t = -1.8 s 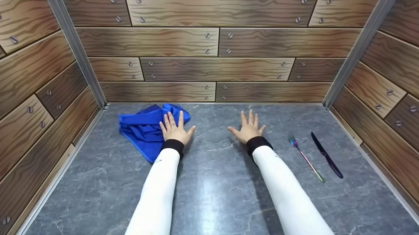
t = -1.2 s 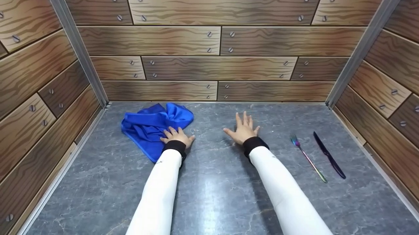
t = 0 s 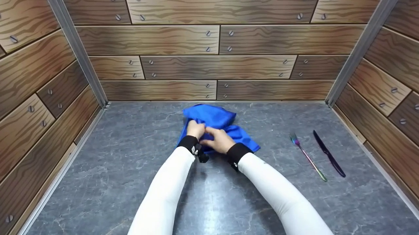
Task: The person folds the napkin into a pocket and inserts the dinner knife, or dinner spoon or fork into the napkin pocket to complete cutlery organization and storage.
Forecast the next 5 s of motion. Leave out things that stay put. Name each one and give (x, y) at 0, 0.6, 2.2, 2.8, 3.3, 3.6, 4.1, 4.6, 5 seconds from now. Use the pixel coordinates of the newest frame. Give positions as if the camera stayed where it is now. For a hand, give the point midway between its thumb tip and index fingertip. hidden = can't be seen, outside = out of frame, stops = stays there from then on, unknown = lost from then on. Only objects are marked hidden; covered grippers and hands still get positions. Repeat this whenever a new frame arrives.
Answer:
blue satin napkin: (215, 124) (206, 129) (222, 154) (226, 156) (223, 159) (222, 161) (224, 161) (222, 149) (221, 159)
right hand: (209, 140) (243, 134) (271, 163) (272, 130) unknown

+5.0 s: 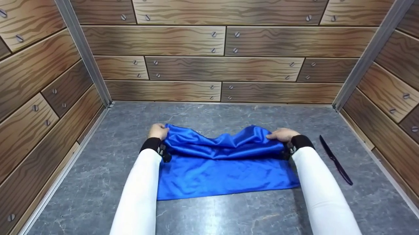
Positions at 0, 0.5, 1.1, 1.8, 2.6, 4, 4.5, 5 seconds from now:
blue satin napkin: (225, 162) (227, 149) (226, 153) (221, 162) (222, 157) (222, 154) (223, 149) (222, 149)
left hand: (175, 131) (175, 113) (190, 146) (192, 154) (191, 150) (170, 145) (188, 145) (186, 154)
right hand: (271, 138) (279, 113) (266, 145) (234, 140) (238, 123) (273, 144) (269, 146) (273, 154)

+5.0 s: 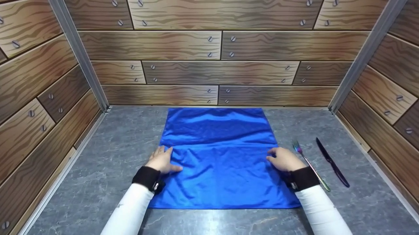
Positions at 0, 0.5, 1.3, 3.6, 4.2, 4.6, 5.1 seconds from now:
blue satin napkin: (219, 153) (221, 154) (221, 154) (221, 166) (221, 166) (221, 166) (223, 171)

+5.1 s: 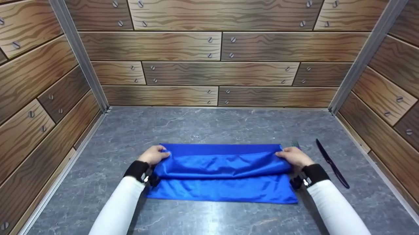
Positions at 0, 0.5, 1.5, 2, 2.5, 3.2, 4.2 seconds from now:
blue satin napkin: (223, 172) (225, 154) (225, 157) (225, 156) (226, 140) (224, 150) (223, 151)
left hand: (176, 156) (178, 138) (172, 176) (170, 164) (171, 121) (170, 159) (169, 165)
right hand: (283, 157) (280, 142) (296, 172) (292, 171) unknown

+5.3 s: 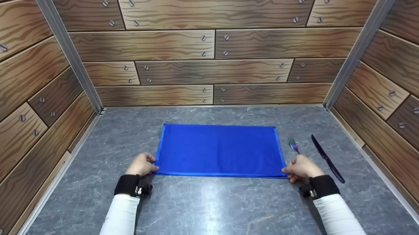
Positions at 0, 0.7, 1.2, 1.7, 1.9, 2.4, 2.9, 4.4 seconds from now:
blue satin napkin: (220, 150) (220, 150) (219, 155) (218, 158) (218, 158) (218, 158) (218, 158) (224, 162)
left hand: (164, 167) (170, 168) (170, 174) (180, 164) (203, 147) (214, 143) (204, 140) (185, 145)
right hand: (289, 174) (283, 171) (284, 175) (269, 158) (238, 141) (211, 134) (222, 137) (268, 136)

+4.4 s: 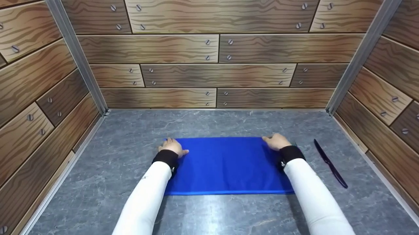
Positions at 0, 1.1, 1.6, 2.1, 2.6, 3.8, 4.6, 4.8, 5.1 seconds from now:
blue satin napkin: (226, 164) (229, 166) (233, 166) (233, 171) (224, 165) (223, 165) (233, 159) stops
right hand: (270, 140) (284, 143) (282, 133) (243, 136) (226, 141) (249, 158) (227, 189) (228, 191) (230, 186)

